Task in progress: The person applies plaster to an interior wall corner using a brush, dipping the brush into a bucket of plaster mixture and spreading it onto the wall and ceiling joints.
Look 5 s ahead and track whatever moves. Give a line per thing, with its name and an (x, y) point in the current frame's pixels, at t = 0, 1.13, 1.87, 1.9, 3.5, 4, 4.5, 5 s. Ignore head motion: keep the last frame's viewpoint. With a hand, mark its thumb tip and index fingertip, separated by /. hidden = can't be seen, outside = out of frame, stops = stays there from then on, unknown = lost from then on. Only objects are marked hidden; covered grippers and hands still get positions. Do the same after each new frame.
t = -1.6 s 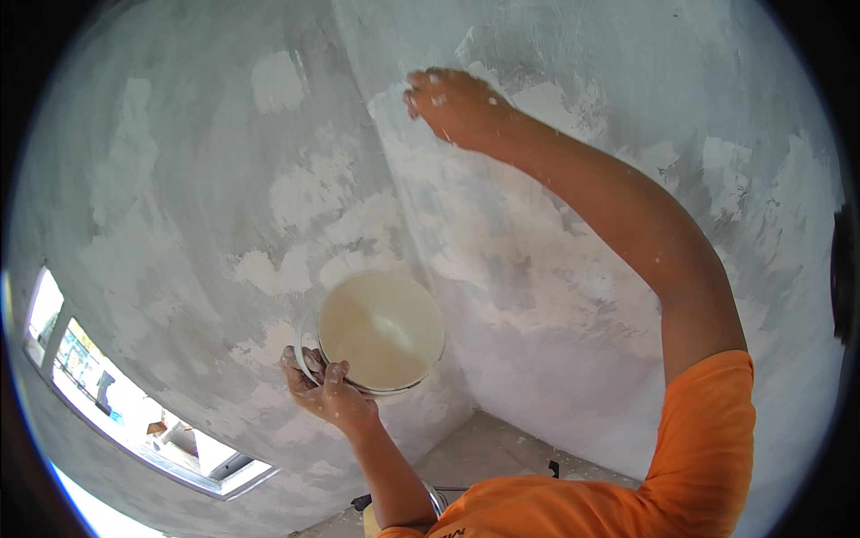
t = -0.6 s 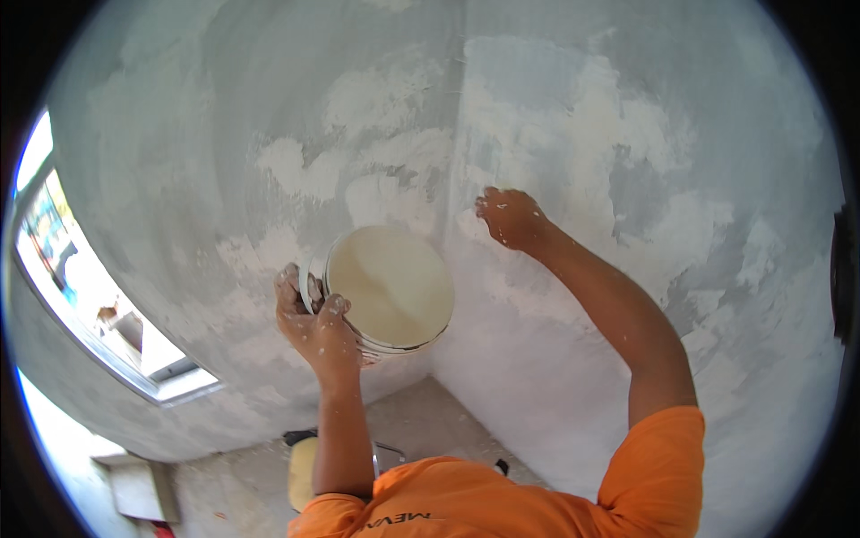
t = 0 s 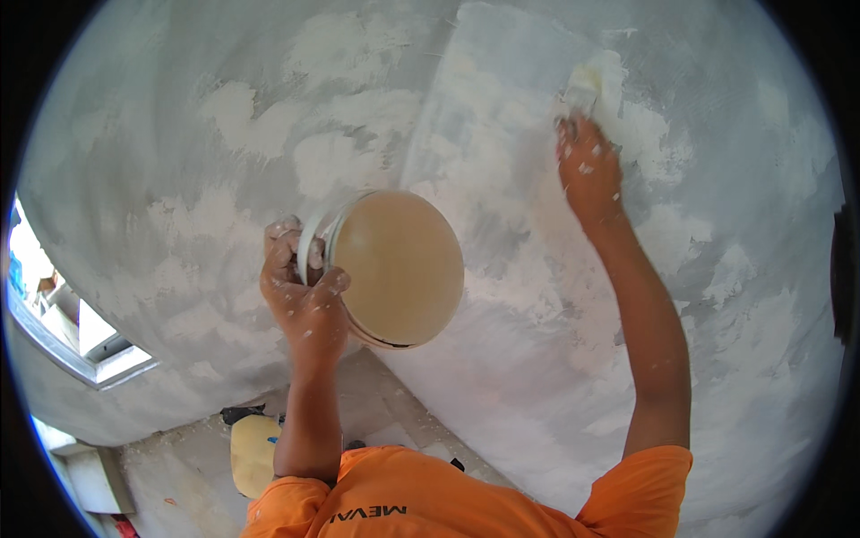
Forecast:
white plastic bucket: (392, 268) (453, 400) (437, 397) (437, 396) (460, 378) (367, 295) (269, 248) (268, 270)
paintbrush with red-tipped handle: (582, 100) (554, 382) (435, 399) (431, 396) (511, 406) (559, 281) (483, 161) (551, 93)
left hand: (331, 280)/(320, 241) (415, 386)/(424, 367) (403, 374)/(419, 360) (403, 373)/(420, 359) (424, 357)/(431, 339) (327, 271)/(324, 246) (265, 237)/(252, 219) (269, 260)/(254, 244)
right hand: (564, 138)/(563, 122) (593, 395)/(585, 392) (429, 432)/(432, 415) (426, 432)/(428, 414) (547, 436)/(541, 426) (595, 346)/(607, 324) (482, 222)/(477, 204) (550, 143)/(541, 120)

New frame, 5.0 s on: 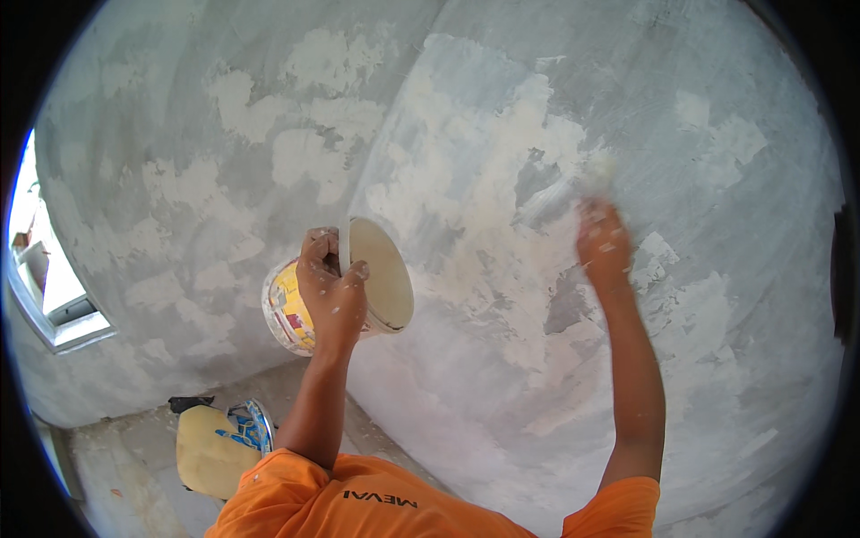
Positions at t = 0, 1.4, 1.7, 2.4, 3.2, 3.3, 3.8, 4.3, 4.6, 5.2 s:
white plastic bucket: (360, 280) (366, 312) (363, 306) (339, 324) (336, 318) (336, 317) (337, 319) (342, 320) (354, 330) (355, 335)
paintbrush with red-tipped handle: (595, 186) (483, 233) (557, 144) (551, 133) (515, 181) (503, 196) (530, 171) (591, 153) (518, 250) (542, 243)
left hand: (362, 271)/(349, 252) (329, 326)/(318, 316) (327, 322)/(317, 313) (307, 337)/(293, 332) (298, 333)/(281, 328) (296, 333)/(281, 326) (296, 336)/(282, 332) (297, 335)/(284, 324) (301, 330)/(291, 314) (304, 326)/(293, 303)
right hand: (585, 220)/(583, 202) (481, 257)/(479, 242) (564, 149)/(562, 143) (544, 147)/(549, 138) (492, 212)/(495, 194) (479, 221)/(482, 208) (507, 198)/(509, 183) (580, 169)/(583, 157) (504, 269)/(507, 265) (525, 268)/(522, 256)

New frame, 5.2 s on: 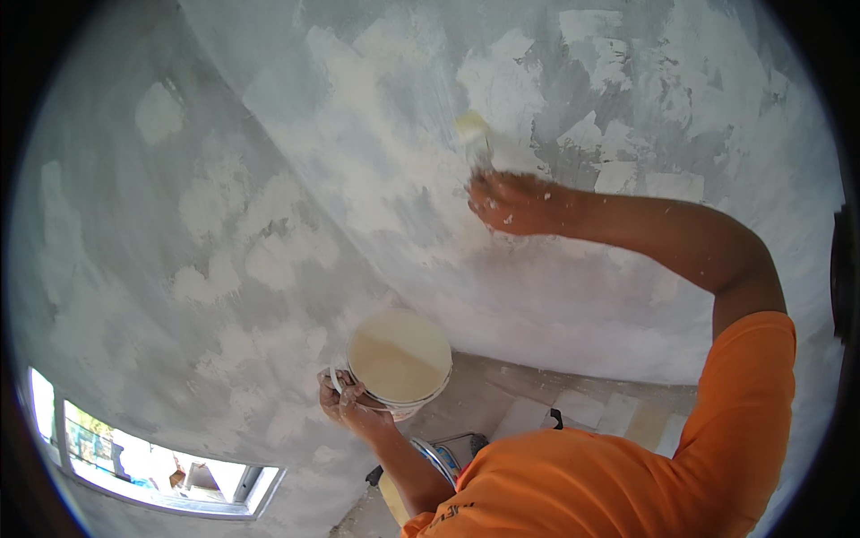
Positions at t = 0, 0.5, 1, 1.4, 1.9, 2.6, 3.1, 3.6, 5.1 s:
white plastic bucket: (399, 362) (395, 362) (397, 357) (393, 361) (386, 362) (473, 389) (513, 396) (524, 413) (533, 364)
paintbrush with red-tipped handle: (477, 152) (463, 42) (433, 43) (458, 173) (524, 166) (548, 356) (543, 386) (535, 408) (636, 274)
left hand: (355, 387)/(336, 378) (356, 389)/(340, 385) (362, 390)/(349, 388) (368, 382)/(354, 384) (365, 384)/(351, 382) (432, 405)/(421, 394) (468, 407)/(458, 390) (482, 426)/(473, 408) (496, 357)/(476, 368)
right hand: (485, 187)/(471, 182) (469, 73)/(453, 57) (438, 50)/(424, 45) (471, 198)/(467, 189) (537, 190)/(525, 167) (574, 332)/(567, 335) (546, 407)/(540, 392) (540, 429)/(529, 418) (650, 298)/(651, 287)

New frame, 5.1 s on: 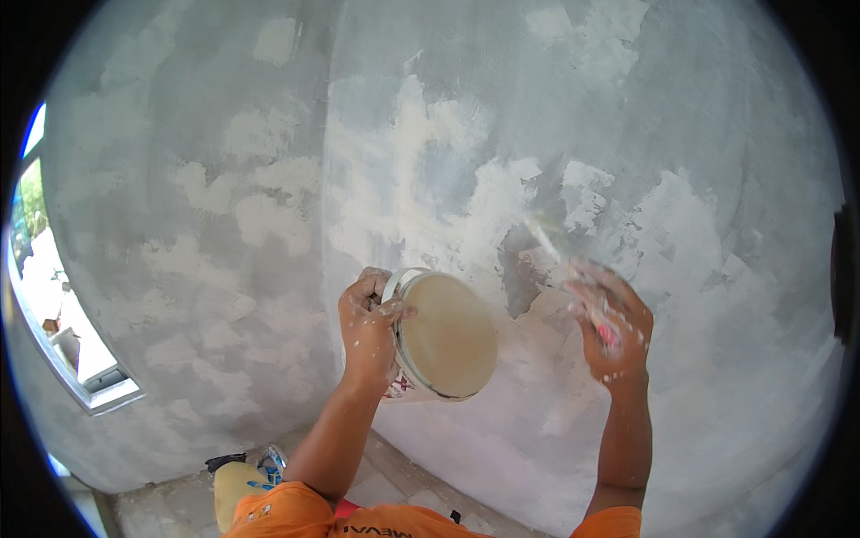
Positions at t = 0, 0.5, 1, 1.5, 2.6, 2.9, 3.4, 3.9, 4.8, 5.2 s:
white plastic bucket: (439, 336) (412, 341) (419, 332) (421, 336) (395, 353) (393, 360) (402, 415) (397, 391) (373, 375) (368, 378)
paintbrush with red-tipped handle: (562, 258) (584, 199) (568, 169) (564, 188) (511, 274) (537, 179) (514, 324) (522, 370) (378, 416) (372, 436)
left hand: (407, 309)/(386, 302) (359, 316)/(349, 307) (360, 301)/(345, 294) (356, 294)/(355, 286) (341, 303)/(334, 295) (334, 317)/(329, 303) (343, 356)/(340, 341) (343, 366)/(334, 352) (345, 387)/(328, 376) (361, 402)/(344, 378)
right hand: (576, 299)/(575, 271) (579, 208)/(575, 190) (570, 189)/(565, 173) (569, 208)/(570, 204) (508, 308)/(505, 297) (533, 195)/(535, 184) (515, 340)/(513, 329) (559, 372)/(553, 367) (375, 425)/(366, 411) (371, 441)/(361, 430)

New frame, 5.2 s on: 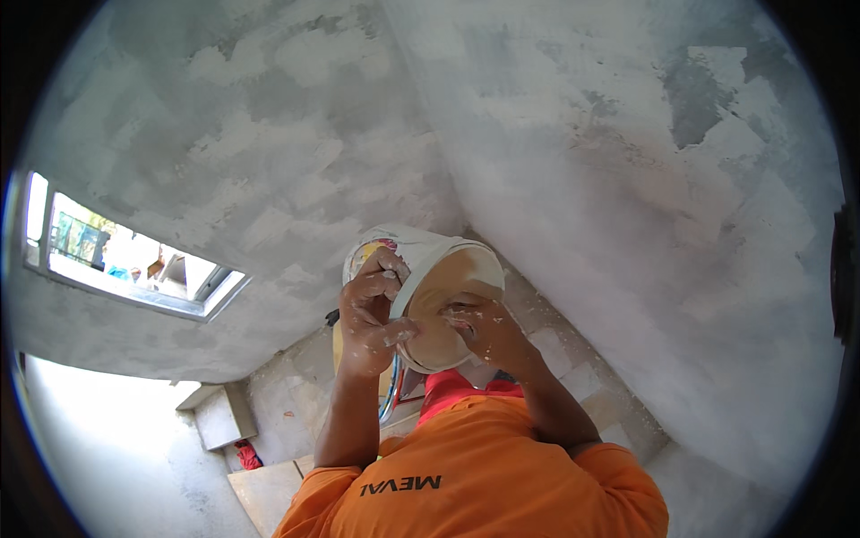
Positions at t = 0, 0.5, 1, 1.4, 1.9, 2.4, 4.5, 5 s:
white plastic bucket: (433, 296) (479, 299) (566, 299) (599, 269) (506, 228) (499, 246) (475, 251) (481, 245)
paintbrush with red-tipped handle: (457, 319) (513, 290) (624, 274) (767, 201) (788, 182) (764, 195) (775, 134) (646, 137)
left hand: (421, 335)/(401, 302) (435, 296)/(414, 288) (502, 278)/(468, 267) (508, 210)/(478, 211) (414, 199)/(393, 199) (419, 220)/(399, 222) (401, 233)/(384, 230) (409, 231)/(382, 226)
right hand: (455, 325)/(444, 312) (536, 310)/(535, 298) (668, 308)/(663, 310) (746, 248)/(761, 228) (768, 215)/(783, 191) (756, 224)/(769, 202) (759, 153)/(765, 134) (654, 162)/(650, 142)

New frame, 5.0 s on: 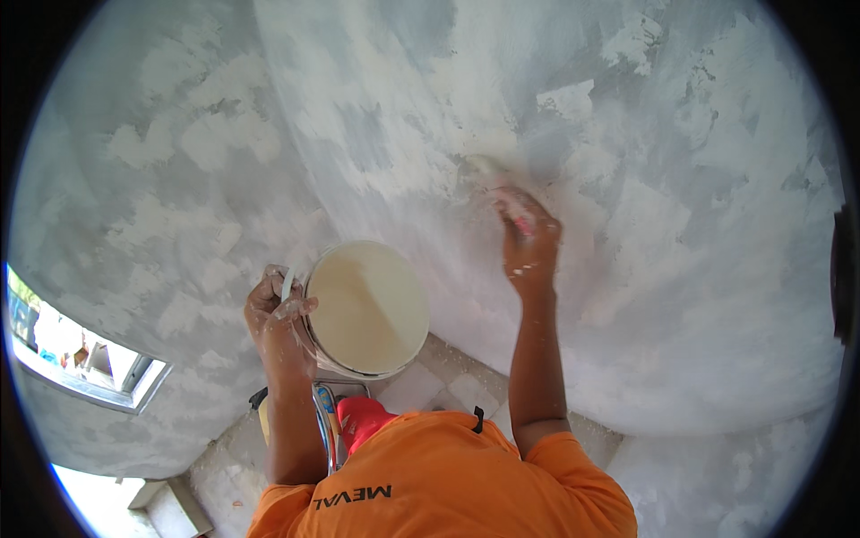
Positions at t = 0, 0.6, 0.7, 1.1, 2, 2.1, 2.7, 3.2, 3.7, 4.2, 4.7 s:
white plastic bucket: (365, 309) (357, 307) (360, 309) (373, 311) (374, 314) (381, 309) (389, 310) (405, 309) (388, 304) (385, 311) (385, 318)
paintbrush with red-tipped handle: (500, 188) (535, 175) (622, 152) (509, 181) (663, 120) (737, 99) (715, 84) (518, 163) (558, 167) (774, 102) (666, 160)
left hand: (304, 306)/(282, 304) (308, 300)/(283, 306) (307, 301)/(280, 306) (318, 288)/(303, 288) (307, 291)/(282, 301) (304, 290)/(288, 297) (308, 290)/(287, 297) (308, 277)/(291, 279) (298, 272)/(286, 272) (306, 295)/(282, 301) (306, 290)/(296, 291)
right hand: (509, 208)/(503, 192) (540, 197)/(540, 180) (605, 179)/(609, 160) (507, 230)/(499, 203) (674, 141)/(673, 117) (718, 124)/(729, 94) (715, 105)/(707, 75) (530, 180)/(525, 166) (541, 218)/(533, 195) (759, 129)/(767, 107) (663, 184)/(675, 159)

